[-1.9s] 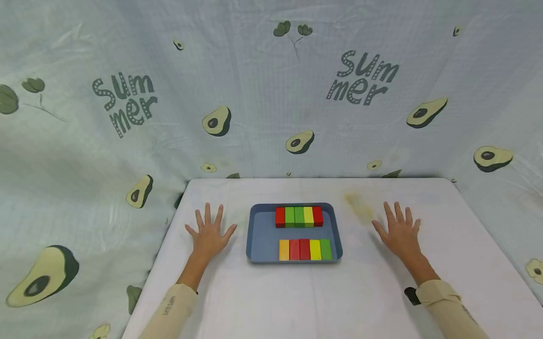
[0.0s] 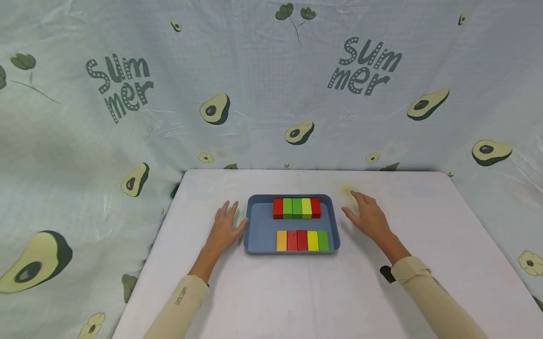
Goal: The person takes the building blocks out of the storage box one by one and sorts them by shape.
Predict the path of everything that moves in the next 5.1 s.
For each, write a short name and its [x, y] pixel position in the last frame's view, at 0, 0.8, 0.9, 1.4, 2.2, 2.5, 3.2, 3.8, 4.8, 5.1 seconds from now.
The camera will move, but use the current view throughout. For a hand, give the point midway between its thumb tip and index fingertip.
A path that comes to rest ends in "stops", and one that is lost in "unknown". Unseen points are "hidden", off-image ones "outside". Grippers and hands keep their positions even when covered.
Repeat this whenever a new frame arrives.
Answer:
right hand: [344, 200] [327, 201] [326, 201] [322, 203] [318, 204] [318, 204] [316, 204] [315, 207] stops

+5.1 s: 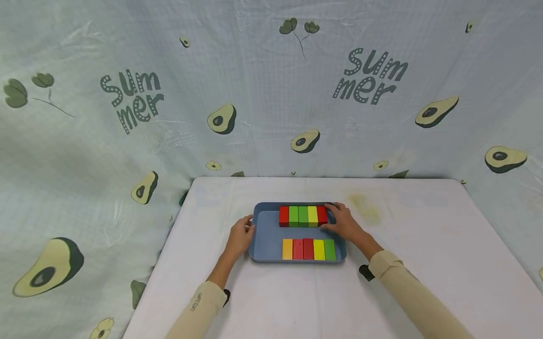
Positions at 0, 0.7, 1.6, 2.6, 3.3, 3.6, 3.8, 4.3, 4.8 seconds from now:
red rectangular block: [322, 215] [323, 215] [322, 218] [326, 206] [343, 203] [348, 205] [349, 208] [351, 212] [352, 214]
right hand: [320, 216] [320, 217] [320, 218] [324, 208] [341, 203] [346, 206] [347, 208] [349, 211] [351, 213]

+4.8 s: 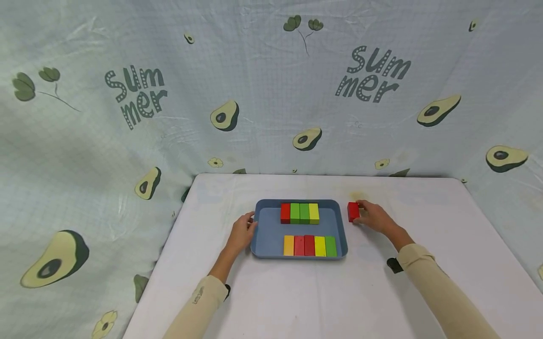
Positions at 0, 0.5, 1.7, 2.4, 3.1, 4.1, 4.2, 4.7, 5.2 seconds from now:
yellow rectangular block: [314, 213] [314, 213] [314, 213] [314, 213] [314, 213] [316, 214] [316, 214] [322, 209] [324, 205]
right hand: [352, 212] [346, 206] [316, 213] [314, 214] [313, 215] [314, 216] [315, 215] [320, 209] [323, 205]

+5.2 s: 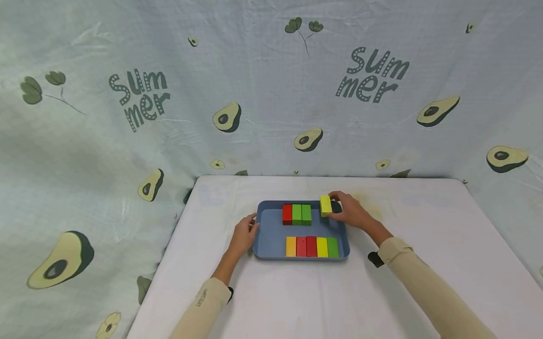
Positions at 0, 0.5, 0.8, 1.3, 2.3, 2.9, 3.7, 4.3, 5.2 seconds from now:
yellow rectangular block: [326, 205] [336, 204] [341, 203] [352, 202] [367, 203] [369, 211] stops
right hand: [324, 206] [334, 204] [340, 203] [351, 202] [366, 205] [367, 212] [366, 212] [358, 203] [331, 206]

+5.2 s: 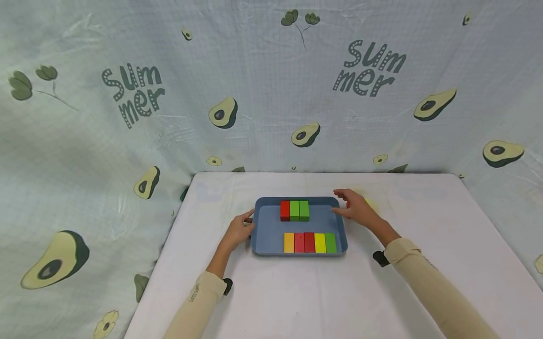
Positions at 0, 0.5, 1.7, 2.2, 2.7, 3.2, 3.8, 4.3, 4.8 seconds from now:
right hand: [329, 201] [320, 204] [305, 211] [303, 210] [302, 211] [303, 212] [303, 213] [308, 211] [312, 209]

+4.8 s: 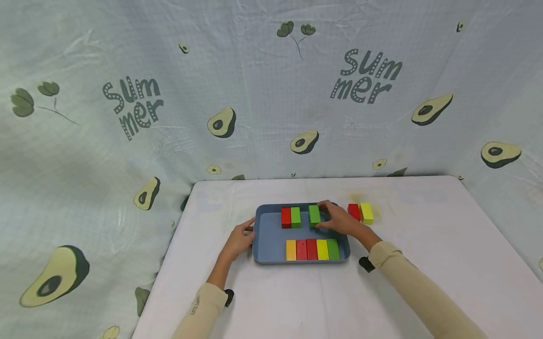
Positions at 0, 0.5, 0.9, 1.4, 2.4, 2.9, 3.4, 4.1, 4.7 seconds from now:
green rectangular block: [315, 216] [324, 213] [328, 209] [332, 208] [348, 205] [358, 207] [366, 206] [373, 206] [380, 207]
right hand: [313, 216] [323, 212] [327, 209] [331, 207] [348, 205] [357, 208] [365, 206] [373, 205] [379, 207]

